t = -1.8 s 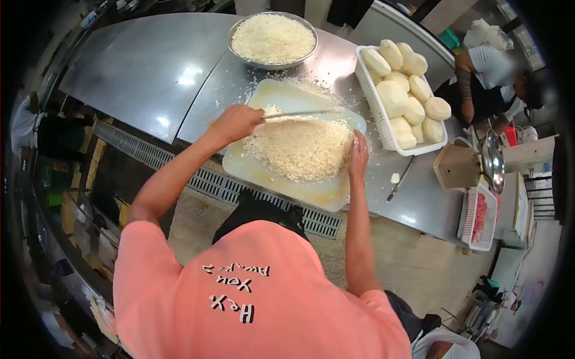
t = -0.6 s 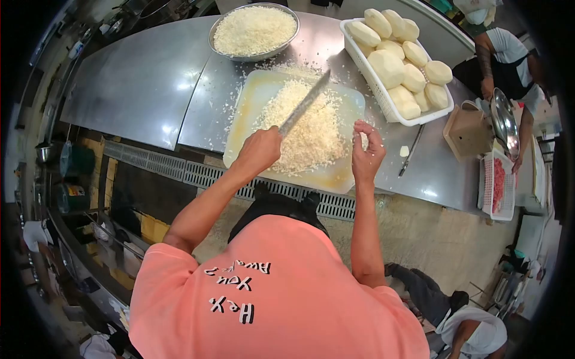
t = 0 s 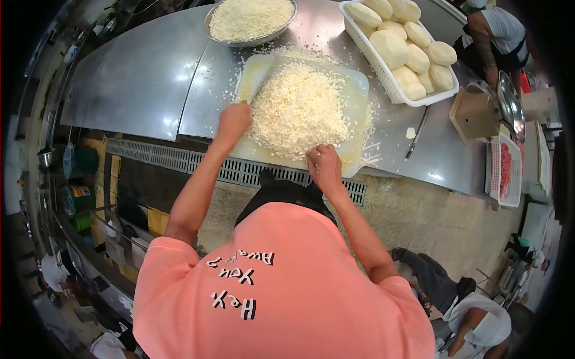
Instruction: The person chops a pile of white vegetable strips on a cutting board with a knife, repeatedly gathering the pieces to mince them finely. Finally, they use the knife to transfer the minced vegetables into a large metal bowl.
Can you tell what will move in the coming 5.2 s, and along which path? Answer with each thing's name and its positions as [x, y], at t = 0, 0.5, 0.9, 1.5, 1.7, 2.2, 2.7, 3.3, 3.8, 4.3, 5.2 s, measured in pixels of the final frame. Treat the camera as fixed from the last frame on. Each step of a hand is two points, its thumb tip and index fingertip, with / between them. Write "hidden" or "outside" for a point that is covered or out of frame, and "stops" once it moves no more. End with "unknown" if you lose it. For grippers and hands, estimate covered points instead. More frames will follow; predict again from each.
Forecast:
cleaver with wooden handle: [257, 87] [316, 112] [342, 128] [355, 129] [359, 128] [363, 133] [366, 141] [310, 164] [278, 107] [271, 77] [250, 104]
left hand: [248, 104]/[243, 108] [296, 139]/[287, 144] [323, 149]/[315, 151] [339, 148]/[330, 150] [344, 146]/[335, 148] [349, 150]/[339, 153] [347, 155]/[340, 156] [289, 171]/[281, 166] [260, 119]/[248, 121] [248, 91]/[241, 92] [250, 129]/[246, 135]
right hand: [312, 158]/[310, 154] [343, 155]/[344, 156] [346, 157]/[345, 156] [370, 152]/[371, 149] [378, 153]/[380, 150] [384, 154]/[387, 153] [386, 150]/[388, 148] [383, 151]/[384, 150] [366, 140]/[368, 137] [366, 140]/[368, 139] [307, 72]/[299, 73]

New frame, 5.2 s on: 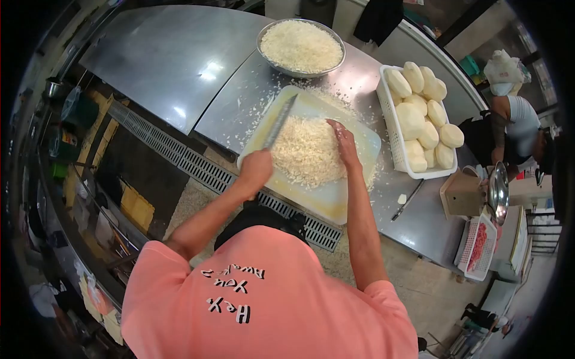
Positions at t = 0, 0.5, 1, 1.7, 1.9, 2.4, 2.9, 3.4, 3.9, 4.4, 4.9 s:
cleaver with wooden handle: [276, 131] [325, 135] [306, 103] [288, 141] [273, 139] [295, 163] [293, 128] [281, 33] [306, 55] [331, 129] [302, 130]
pile of minced white vegetable: [307, 150] [322, 150] [316, 149] [316, 152] [312, 156] [318, 152] [314, 126] [303, 38] [332, 156] [326, 157] [312, 156]
left hand: [269, 154]/[262, 158] [305, 156]/[302, 156] [283, 114]/[278, 115] [277, 158]/[269, 161] [262, 160]/[257, 164] [299, 180]/[298, 185] [290, 150]/[292, 154] [279, 38]/[280, 44] [278, 65]/[273, 69] [304, 123]/[301, 122] [281, 148]/[275, 149]
right hand: [337, 122]/[329, 119] [382, 149]/[377, 133] [378, 178]/[380, 165] [348, 158]/[348, 145] [337, 150]/[334, 136] [325, 144]/[326, 128] [334, 113]/[332, 100] [326, 29]/[331, 22] [347, 170]/[359, 164] [362, 160]/[364, 151] [340, 139]/[333, 132]

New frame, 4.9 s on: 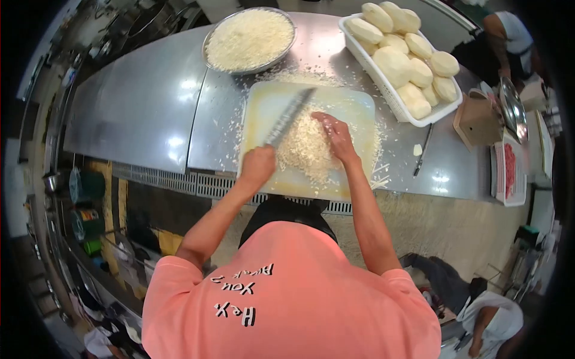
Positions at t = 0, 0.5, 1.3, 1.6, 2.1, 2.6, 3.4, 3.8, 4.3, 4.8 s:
cleaver with wooden handle: [284, 125] [271, 158] [228, 59] [229, 28] [228, 26] [318, 98] [296, 143] [266, 159] [292, 132] [201, 26]
pile of minced white vegetable: [307, 144] [309, 143] [254, 43] [248, 25] [324, 135] [324, 140] [313, 159] [312, 158] [307, 130] [227, 18]
left hand: [271, 151]/[267, 154] [273, 177]/[272, 182] [233, 72]/[234, 79] [229, 37]/[231, 41] [219, 53]/[214, 65] [289, 105]/[289, 105] [275, 159]/[269, 161] [272, 178]/[271, 186] [284, 157]/[284, 163] [204, 36]/[202, 41]
right hand: [324, 119]/[315, 114] [328, 134]/[322, 120] [266, 17]/[259, 12] [255, 1]/[256, 5] [356, 133]/[365, 120] [328, 139]/[339, 123] [340, 144]/[331, 137] [333, 160]/[339, 142] [323, 123]/[320, 108] outside

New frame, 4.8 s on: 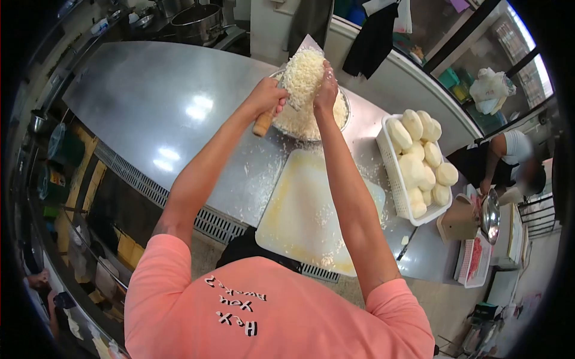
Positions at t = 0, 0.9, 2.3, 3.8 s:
cleaver with wooden handle: [292, 79] [347, 135] [305, 209] [348, 199]
pile of minced white vegetable: [304, 76] [305, 97] stops
left hand: [289, 91]/[285, 95] [320, 147]/[312, 150] [283, 224]/[278, 223] [333, 219]/[334, 232]
right hand: [330, 67]/[325, 59] [354, 201]/[357, 189] [319, 247]/[345, 229] [340, 203]/[361, 185]

